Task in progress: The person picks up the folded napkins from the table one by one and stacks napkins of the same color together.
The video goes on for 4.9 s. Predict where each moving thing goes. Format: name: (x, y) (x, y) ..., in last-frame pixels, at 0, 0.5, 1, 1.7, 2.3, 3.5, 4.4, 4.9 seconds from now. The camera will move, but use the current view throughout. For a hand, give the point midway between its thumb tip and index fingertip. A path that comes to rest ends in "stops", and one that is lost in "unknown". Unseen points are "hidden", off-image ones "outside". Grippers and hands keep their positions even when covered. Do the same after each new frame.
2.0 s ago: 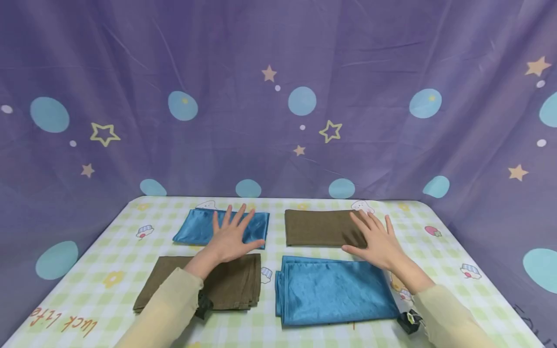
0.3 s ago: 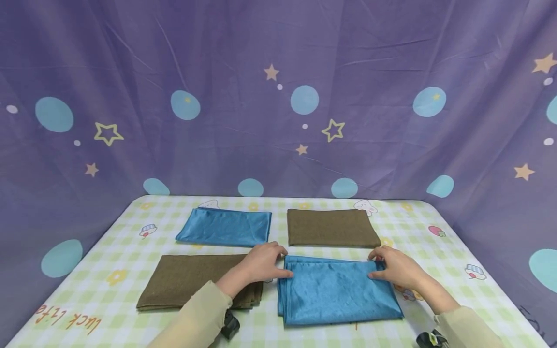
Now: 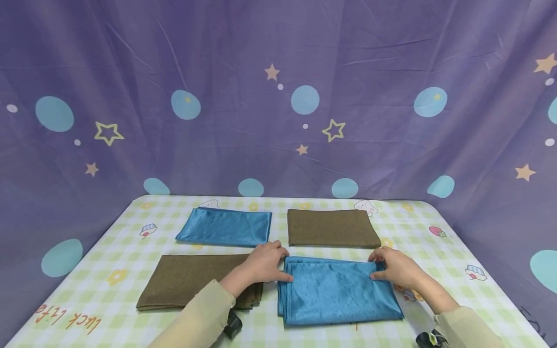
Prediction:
folded blue satin napkin: (337, 291) (337, 292) (337, 292) (330, 279) (324, 264) (311, 229) (290, 217) (269, 214)
left hand: (285, 269) (285, 273) (286, 273) (282, 257) (277, 242) (262, 214) (239, 198) (221, 193)
right hand: (363, 271) (364, 273) (365, 272) (361, 261) (357, 247) (345, 214) (324, 203) (304, 203)

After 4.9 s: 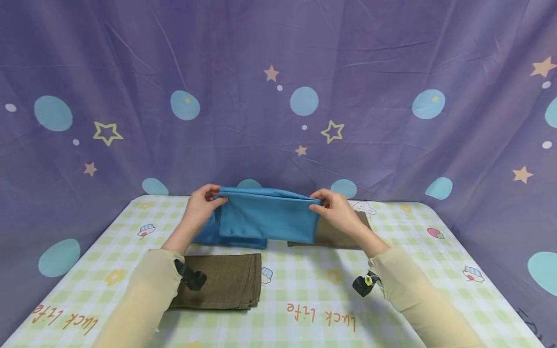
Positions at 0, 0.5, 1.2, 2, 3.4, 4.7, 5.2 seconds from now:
folded blue satin napkin: (267, 215) (251, 213) (232, 212) (224, 217) (228, 221) stops
left hand: (220, 194) (202, 190) (183, 188) (178, 192) (190, 200) (182, 216) (177, 220)
right hand: (303, 204) (285, 202) (265, 201) (257, 205) (261, 209) (266, 216) (261, 226)

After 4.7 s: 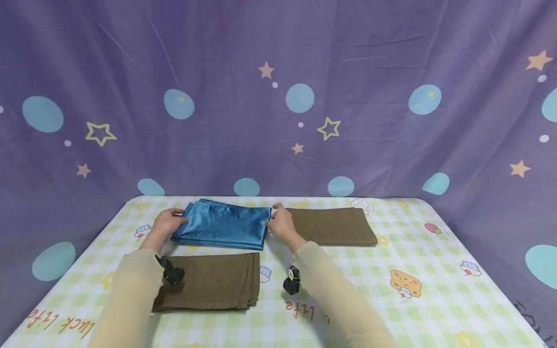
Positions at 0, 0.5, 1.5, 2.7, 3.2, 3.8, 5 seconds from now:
folded brown napkin: (201, 281) (201, 281) (201, 281) (200, 283) (201, 281) (216, 269) (255, 236)
left hand: (178, 216) (173, 221) (161, 254) (164, 261) (164, 260) (171, 249) (206, 222)
right hand: (263, 215) (258, 225) (246, 257) (244, 262) (245, 259) (254, 241) (293, 214)

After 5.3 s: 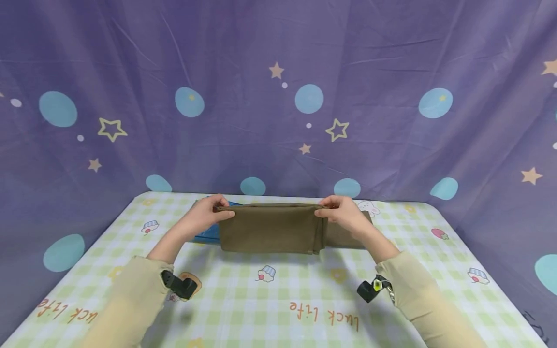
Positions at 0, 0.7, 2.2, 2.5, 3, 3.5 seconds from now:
folded brown napkin: (272, 229) (303, 224) (335, 220) stops
left hand: (225, 212) (254, 206) (289, 200) (289, 202) (286, 208) (286, 216)
right hand: (310, 210) (337, 201) (365, 197) (365, 199) (364, 206) (362, 214)

